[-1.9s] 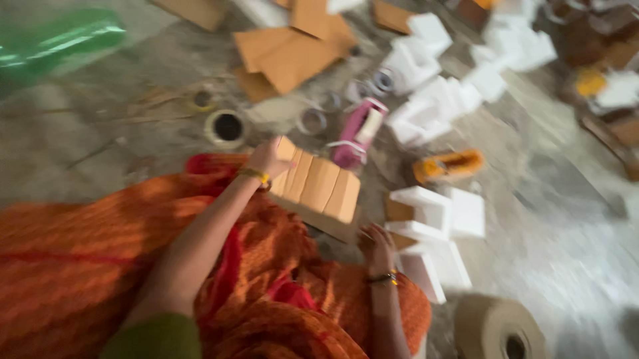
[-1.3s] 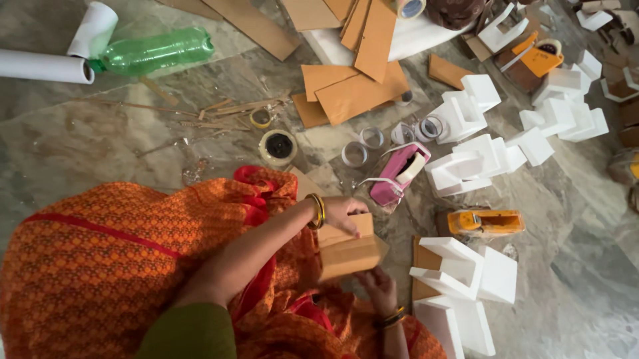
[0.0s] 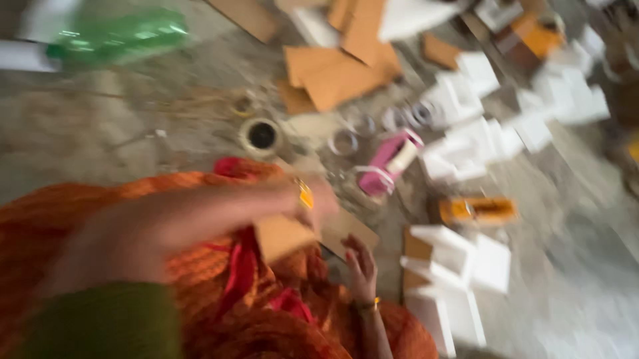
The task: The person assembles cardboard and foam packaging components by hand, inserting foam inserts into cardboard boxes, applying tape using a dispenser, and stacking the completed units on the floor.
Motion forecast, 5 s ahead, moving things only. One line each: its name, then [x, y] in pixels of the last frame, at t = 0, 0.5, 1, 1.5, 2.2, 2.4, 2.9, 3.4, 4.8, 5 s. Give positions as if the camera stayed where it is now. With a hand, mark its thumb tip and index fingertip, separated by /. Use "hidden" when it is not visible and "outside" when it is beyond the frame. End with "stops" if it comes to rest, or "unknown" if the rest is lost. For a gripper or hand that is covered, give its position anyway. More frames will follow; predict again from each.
white U-shaped foam insert: [441, 255] [441, 255] [445, 252] [364, 227] [366, 227] [369, 218] [374, 236] [367, 226] [346, 205] [350, 209]
long tan cardboard strip: [334, 227] [334, 227] [315, 199] [305, 192] [303, 196] [307, 197] [305, 199] [315, 191] [310, 188] [313, 177]
left hand: [324, 242]/[325, 225] [310, 212]/[306, 197] [280, 192]/[279, 171] [278, 196]/[273, 188] [269, 179]/[262, 147] [271, 175]/[263, 148] [274, 172]/[263, 151] [301, 169]/[289, 161] [326, 208]/[315, 195] [331, 211]/[317, 193]
right hand: [350, 255]/[351, 242] [376, 240]/[383, 232] [410, 261]/[424, 254] [348, 254]/[353, 243] [382, 251]/[397, 237] [356, 239]/[402, 217] [383, 251]/[418, 250] [373, 245]/[390, 250] [378, 238]/[386, 235] [376, 238]/[367, 238]

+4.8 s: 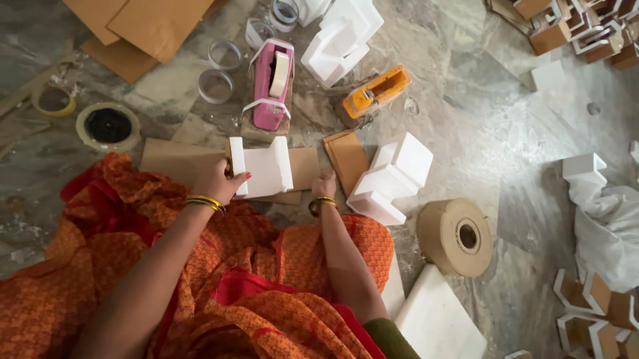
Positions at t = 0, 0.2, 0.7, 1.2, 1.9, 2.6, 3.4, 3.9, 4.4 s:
white U-shaped foam insert: [262, 168] [267, 171] [270, 171] [262, 166] [259, 167] [264, 175] [252, 198] stops
orange-brown cardboard liner: [347, 160] [347, 160] [347, 160] [347, 160] [340, 175] [375, 156] [279, 192] [273, 187] [278, 191]
flat orange-brown cardboard piece: hidden hidden hidden [333, 148] [333, 148] [332, 135] [334, 144] stops
left hand: [249, 175]/[233, 167] [255, 177]/[233, 166] [280, 207]/[250, 148] [260, 200]/[246, 145] [256, 204]/[249, 147] [255, 208]/[254, 148] [263, 217]/[265, 168] [266, 215]/[270, 183] [264, 215]/[268, 182]
right hand: [318, 173]/[325, 167] [316, 176]/[307, 179] [292, 211]/[282, 193] [308, 174]/[300, 170] [332, 189]/[351, 163] [386, 158]/[389, 158] [277, 183]/[295, 153] [275, 209]/[273, 189] [291, 267]/[278, 212]

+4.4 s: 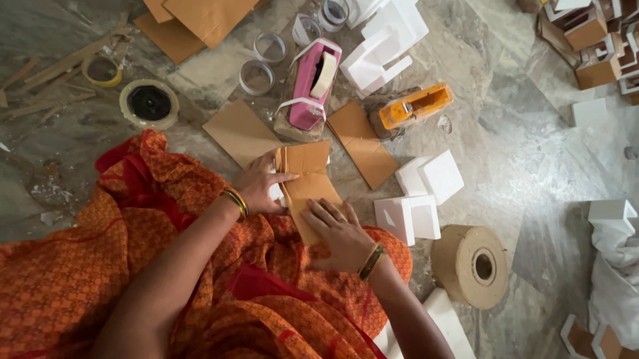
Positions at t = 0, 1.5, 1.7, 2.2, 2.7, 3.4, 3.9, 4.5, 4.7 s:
white U-shaped foam insert: [278, 189] [297, 193] [291, 197] [289, 203] [291, 202] [295, 186] [291, 175] [284, 170] [283, 169]
long tan cardboard strip: [250, 143] [296, 154] [291, 154] [290, 156] [292, 158] [297, 230] [286, 223] [261, 216] [259, 215]
orange-brown cardboard liner: [310, 189] [302, 186] [300, 188] [298, 189] [299, 190] [315, 170] [318, 167] [309, 169] [301, 168]
left hand: [288, 208]/[296, 176] [270, 197]/[254, 193] [276, 202]/[266, 195] [272, 204]/[264, 197] [272, 208]/[253, 201] [292, 171]/[268, 122] [282, 163]/[283, 137] [276, 157]/[293, 127] [284, 142]/[286, 134]
right hand: [309, 265]/[304, 209] [307, 199]/[316, 182] [308, 198]/[305, 190] [306, 199]/[306, 185] [306, 195]/[315, 174] [307, 176]/[313, 154] [304, 163]/[312, 145] [294, 158]/[305, 140] [293, 153]/[304, 139]

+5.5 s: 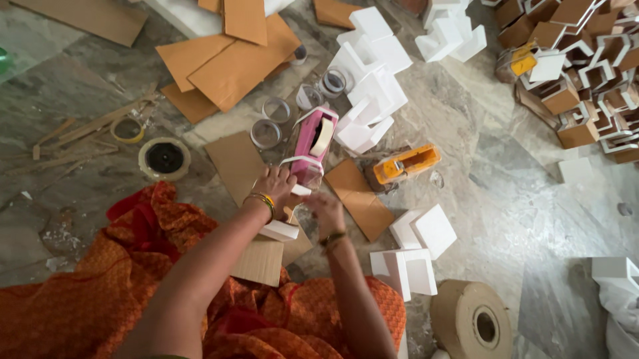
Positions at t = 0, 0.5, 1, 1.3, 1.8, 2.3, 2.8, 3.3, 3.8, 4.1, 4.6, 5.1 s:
white U-shaped foam insert: [287, 212] [287, 217] [285, 219] [284, 219] [289, 219] [292, 219] [291, 217] [294, 219] [296, 221] [296, 224] [301, 224] [290, 226]
long tan cardboard strip: [258, 259] [257, 265] [258, 264] [258, 264] [263, 266] [277, 269] [281, 267] [281, 266] [281, 268] [281, 272] [287, 269] [271, 276]
orange-brown cardboard liner: [286, 213] [285, 220] [285, 219] [285, 219] [289, 221] [290, 220] [290, 218] [294, 220] [295, 223] [294, 225] [299, 223] [287, 226]
left hand: [281, 218]/[288, 179] [301, 208]/[291, 187] [298, 210]/[291, 190] [297, 205]/[291, 191] [295, 209]/[293, 191] [277, 199]/[280, 186] [304, 150]/[292, 156] [280, 206]/[278, 202] [285, 219]/[280, 188] [282, 208]/[281, 192] [302, 182]/[293, 187] [264, 199]/[253, 194]
right hand: [312, 197]/[307, 194] [297, 212]/[294, 214] [310, 173]/[309, 175] [302, 191]/[297, 196] [301, 214]/[310, 189] [301, 213]/[313, 190] [298, 207]/[301, 190] [302, 208]/[305, 192] stops

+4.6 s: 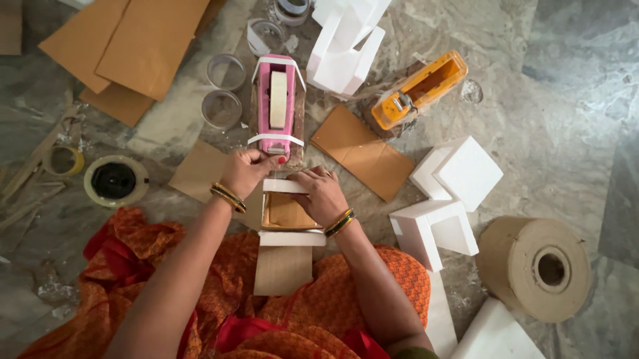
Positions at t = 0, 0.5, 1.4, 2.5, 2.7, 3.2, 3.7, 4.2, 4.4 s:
white U-shaped foam insert: [291, 212] [290, 204] [287, 221] [302, 259] [306, 246] [306, 241] [282, 219] [287, 225] [284, 229]
long tan cardboard strip: [284, 268] [281, 263] [299, 257] [318, 302] [289, 195] [301, 198] [279, 184] hidden hidden
orange-brown cardboard liner: [288, 211] [287, 206] [284, 220] [294, 265] [293, 251] [296, 244] [278, 224] [283, 227] [281, 230]
left hand: [281, 160]/[276, 165] [259, 176]/[247, 173] [274, 227]/[243, 204] [276, 267]/[284, 227] [278, 247]/[242, 192] [288, 224]/[280, 197] [268, 206]/[263, 185] [267, 201]/[268, 189] [272, 190]/[265, 174]
right hand: [294, 197]/[289, 178] [291, 194]/[289, 173] [295, 208]/[296, 190] [303, 229]/[291, 207] [303, 212]/[295, 198] [317, 226]/[309, 199] [293, 213]/[287, 181] [296, 214]/[288, 184] [288, 214]/[286, 192]

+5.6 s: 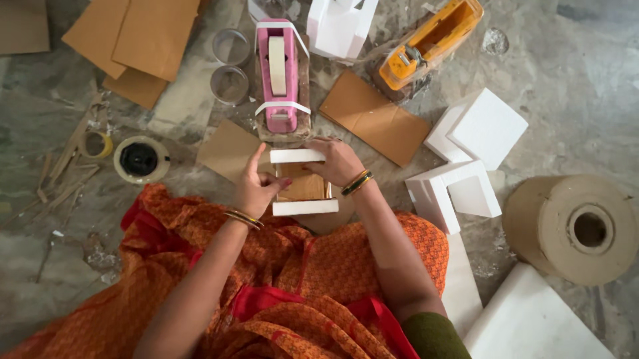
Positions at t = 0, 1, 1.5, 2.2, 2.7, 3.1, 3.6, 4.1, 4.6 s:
white U-shaped foam insert: [302, 182] [304, 181] [289, 179] [293, 174] [300, 172] [298, 185] [288, 193] [297, 186] [287, 178]
orange-brown cardboard liner: [301, 183] [303, 181] [295, 183] [294, 175] [303, 176] [299, 185] [289, 196] [299, 189] [287, 187]
left hand: [286, 182]/[262, 146] [285, 145]/[277, 148] [289, 167]/[279, 134] [283, 168]/[282, 130] [304, 169]/[287, 135] [302, 168]/[295, 150] [306, 178]/[290, 160] [304, 178]/[290, 160] [262, 206]/[222, 166]
right hand: [307, 168]/[306, 147] [307, 169]/[302, 149] [286, 163]/[280, 141] [315, 131]/[315, 136] [319, 157]/[315, 157] [331, 154]/[328, 154] [318, 121]/[314, 127] [327, 160]/[328, 155] [302, 166]/[325, 134]

